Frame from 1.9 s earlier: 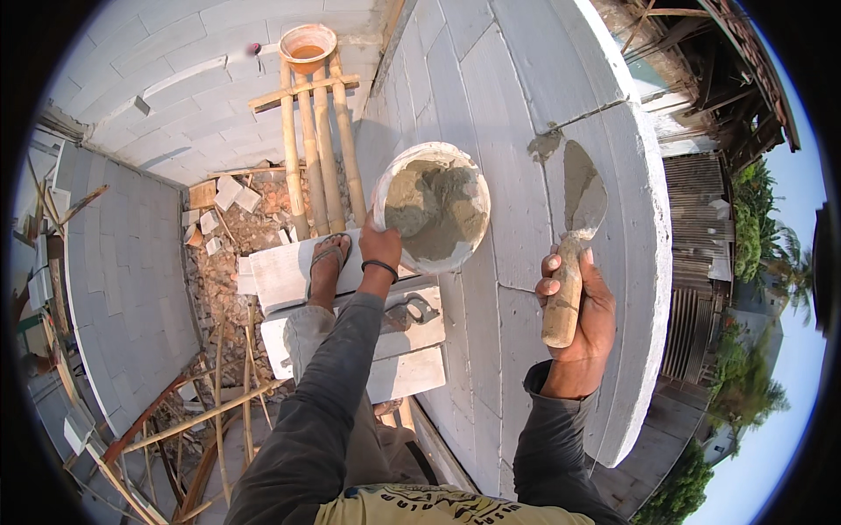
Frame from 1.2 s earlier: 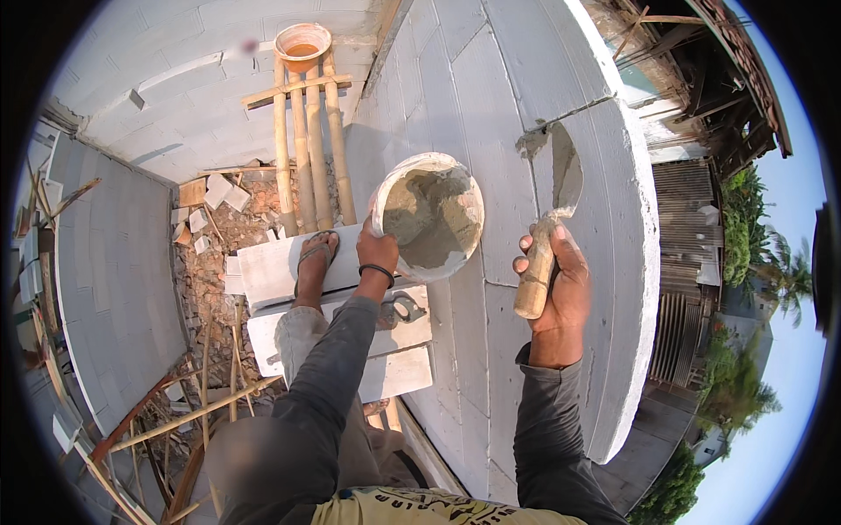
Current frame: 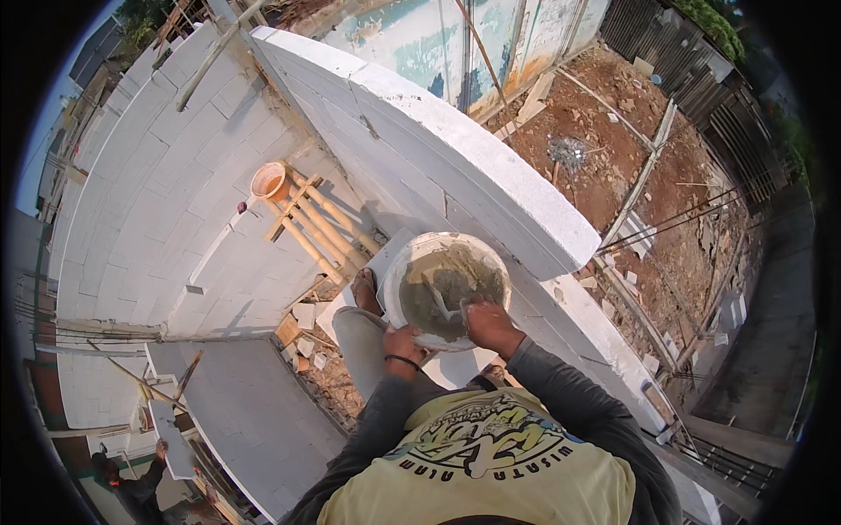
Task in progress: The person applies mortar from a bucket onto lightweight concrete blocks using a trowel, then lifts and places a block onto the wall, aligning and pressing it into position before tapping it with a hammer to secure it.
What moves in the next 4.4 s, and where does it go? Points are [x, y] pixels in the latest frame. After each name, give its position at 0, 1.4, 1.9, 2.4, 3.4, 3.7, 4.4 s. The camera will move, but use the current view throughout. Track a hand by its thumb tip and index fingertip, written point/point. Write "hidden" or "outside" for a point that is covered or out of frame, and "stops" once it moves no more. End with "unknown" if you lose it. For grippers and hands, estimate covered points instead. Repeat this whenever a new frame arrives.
mortar-coated bucket: [447, 291] [325, 296] [317, 301] [367, 317] [403, 334] [408, 339] [461, 371]
wooden-handled trowel: [453, 308] [336, 318] [333, 327] [385, 347] [421, 350] [425, 357] [480, 384]
left hand: [415, 327]/[406, 308] [331, 356]/[308, 353] [318, 355]/[305, 353] [356, 368]/[352, 357] [392, 376]/[389, 371] [395, 388]/[391, 376] [456, 419]/[448, 414]
right hand: [466, 321]/[467, 304] [637, 430]/[653, 419] [637, 433]/[655, 416] stops

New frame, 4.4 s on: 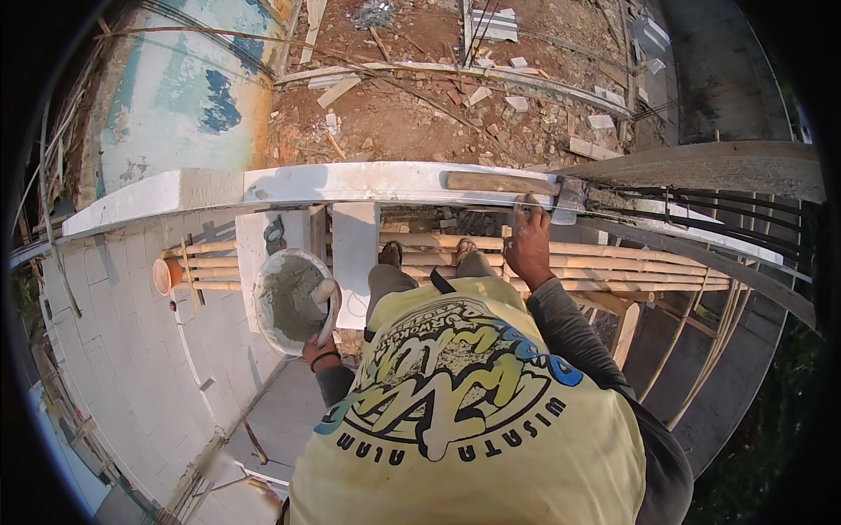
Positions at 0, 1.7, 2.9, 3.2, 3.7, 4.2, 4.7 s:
mortar-coated bucket: [296, 302] [322, 297] [337, 319] [328, 319] [324, 317] [313, 283] [310, 284]
wooden-handled trowel: [325, 297] [344, 295] [357, 315] [348, 312] [344, 315] [333, 294] [341, 273]
wooden-handled hammer: [518, 185] [501, 260] [122, 196] [123, 201] [114, 255] [126, 243] [126, 243]
left hand: [326, 340]/[320, 340] [340, 330]/[337, 330] [365, 348]/[355, 349] [355, 348]/[346, 349] [350, 348]/[340, 348] [334, 325]/[315, 321] [332, 319]/[315, 319]
right hand: [513, 238]/[521, 198] [513, 285]/[511, 277] [130, 205]/[133, 181] [132, 207]/[131, 184] [114, 255]/[118, 238] [358, 293]/[345, 278] [360, 286]/[370, 272]

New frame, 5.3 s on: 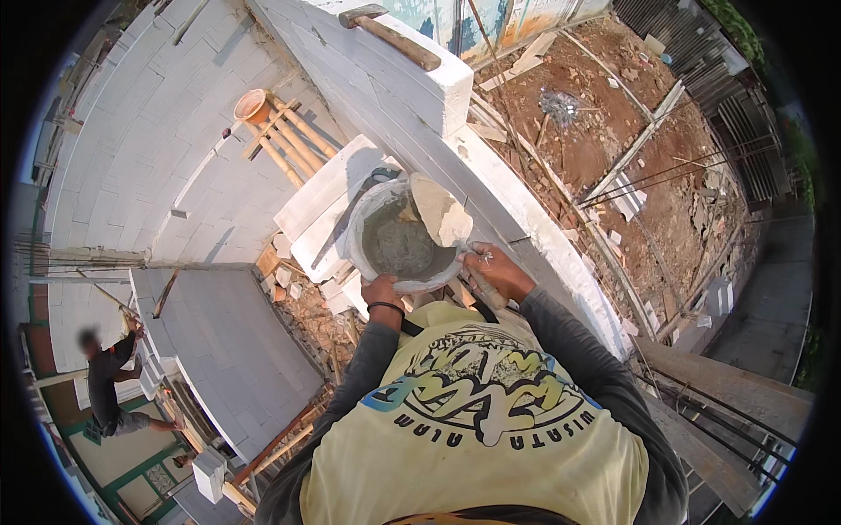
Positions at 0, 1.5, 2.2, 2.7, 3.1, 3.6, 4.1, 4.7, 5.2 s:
mortar-coated bucket: [405, 236] [340, 294] [352, 290] [393, 273] [421, 267] [430, 250] [436, 242] [434, 225] [416, 228]
wooden-handled trowel: [457, 239] [486, 192] [497, 180] [423, 254] [446, 293] [462, 232] [454, 280] [493, 229] [506, 191]
left hand: [388, 277]/[376, 264] [341, 336]/[335, 332] [360, 324]/[355, 322] [381, 310]/[363, 301] [401, 299]/[383, 289] [405, 288]/[392, 267] [405, 278]/[394, 253] [403, 258]/[388, 235] [388, 265]/[373, 241]
right hand: [462, 257]/[462, 258] [472, 202]/[469, 212] [498, 180]/[495, 189] [440, 272]/[448, 258] [457, 303]/[471, 300] [479, 259]/[481, 256] [467, 285]/[470, 299] [504, 241]/[495, 253] [508, 219]/[519, 212]

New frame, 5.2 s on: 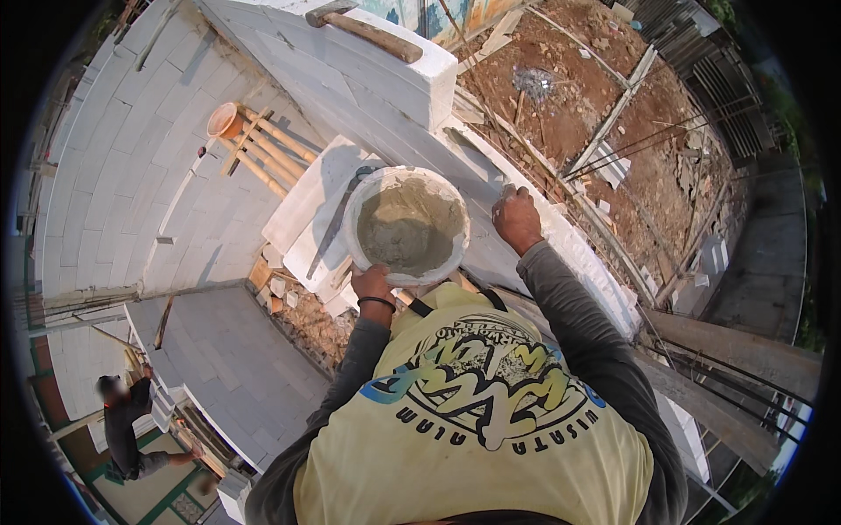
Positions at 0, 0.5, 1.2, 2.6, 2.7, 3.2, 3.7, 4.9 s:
mortar-coated bucket: [406, 226] [390, 245] [416, 248] [441, 237] [439, 232] [425, 243] [426, 241] [456, 241]
wooden-handled trowel: [493, 175] [521, 240] [482, 171] [476, 277] [502, 261] [557, 229] [545, 225] [457, 271]
left hand: [383, 268]/[364, 245] [370, 284]/[353, 263] [395, 292]/[375, 270] [409, 277]/[393, 249] [409, 274]/[392, 245] [398, 285]/[377, 257] [397, 284]/[376, 256] [424, 281]/[408, 252]
right hand: [499, 202]/[509, 194] [514, 265]/[523, 257] [494, 205]/[498, 191] [496, 284]/[481, 298] [519, 270]/[504, 281] [562, 255]/[569, 257] [549, 248]/[557, 246] [473, 291]/[475, 288]

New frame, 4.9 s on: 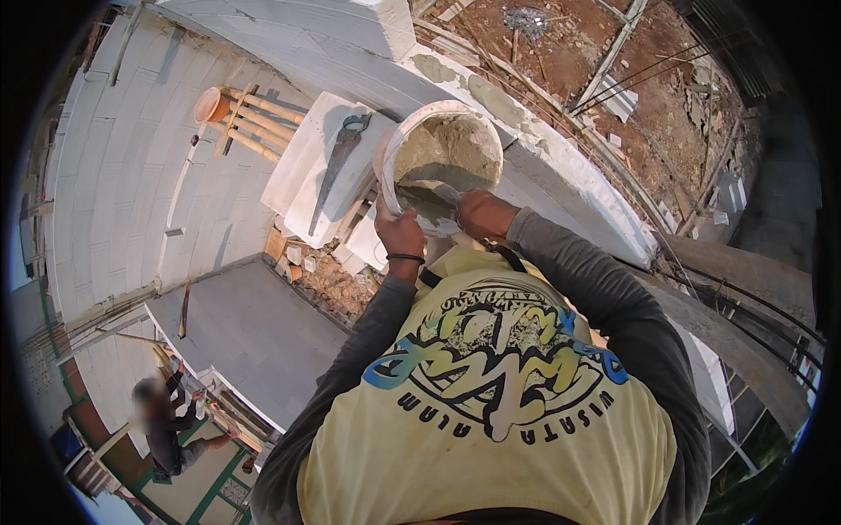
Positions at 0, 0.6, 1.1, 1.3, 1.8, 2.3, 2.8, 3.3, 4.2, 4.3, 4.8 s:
mortar-coated bucket: [439, 165] [449, 169] [440, 158] [440, 161] [452, 167] [441, 186] [441, 181] [425, 189] [448, 182] stops
wooden-handled trowel: [444, 197] [456, 182] [474, 150] [454, 189] [522, 199] [597, 199] [601, 193] [553, 197] [596, 240] [601, 253] [539, 210]
left hand: [410, 211]/[390, 183] [406, 209]/[393, 176] [405, 199]/[386, 167] [406, 199]/[388, 168] [411, 206]/[397, 174] [403, 223]/[385, 191] [406, 220]/[387, 189] [396, 231]/[375, 202] [412, 222]/[391, 191] [414, 221]/[393, 189] [418, 216]/[399, 184]
right hand: [464, 216]/[467, 213] [480, 204]/[486, 204] [485, 194]/[486, 194] [475, 216]/[478, 213] [543, 211]/[525, 225] [594, 226]/[599, 228] [588, 219]/[593, 225] [553, 227]/[561, 227] [606, 250]/[589, 253] [611, 266]/[593, 266] [552, 237]/[558, 240]

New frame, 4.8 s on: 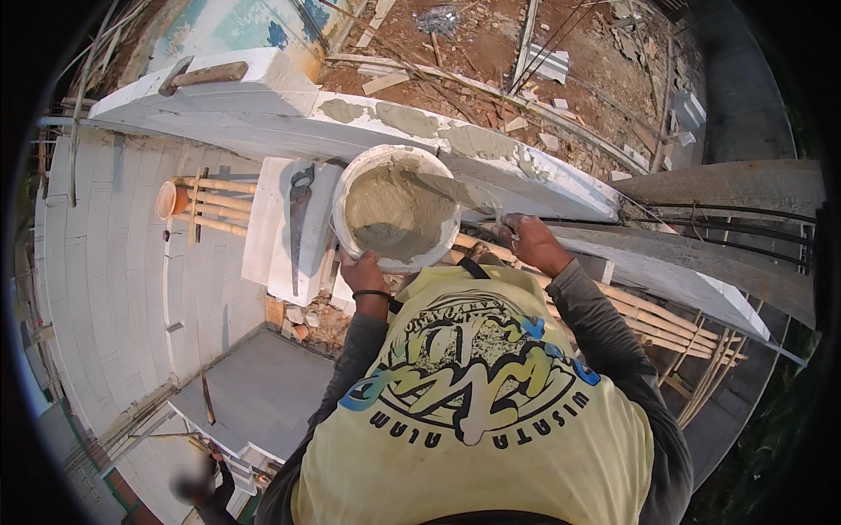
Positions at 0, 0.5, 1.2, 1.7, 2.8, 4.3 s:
mortar-coated bucket: [396, 209] [391, 205] [410, 201] [406, 207] [357, 213] [393, 224]
wooden-handled trowel: [482, 207] [415, 231] [452, 238] [593, 202] [458, 179] [553, 217]
left hand: [374, 253]/[348, 228] [371, 251]/[346, 227] [379, 246]/[360, 221] [378, 253]/[356, 222] [333, 258]/[310, 236] [378, 277]/[351, 258]
right hand: [502, 229]/[511, 229] [440, 243]/[445, 242] [472, 236]/[464, 257] [595, 224]/[603, 229] [466, 205]/[481, 204] [565, 221]/[552, 237]

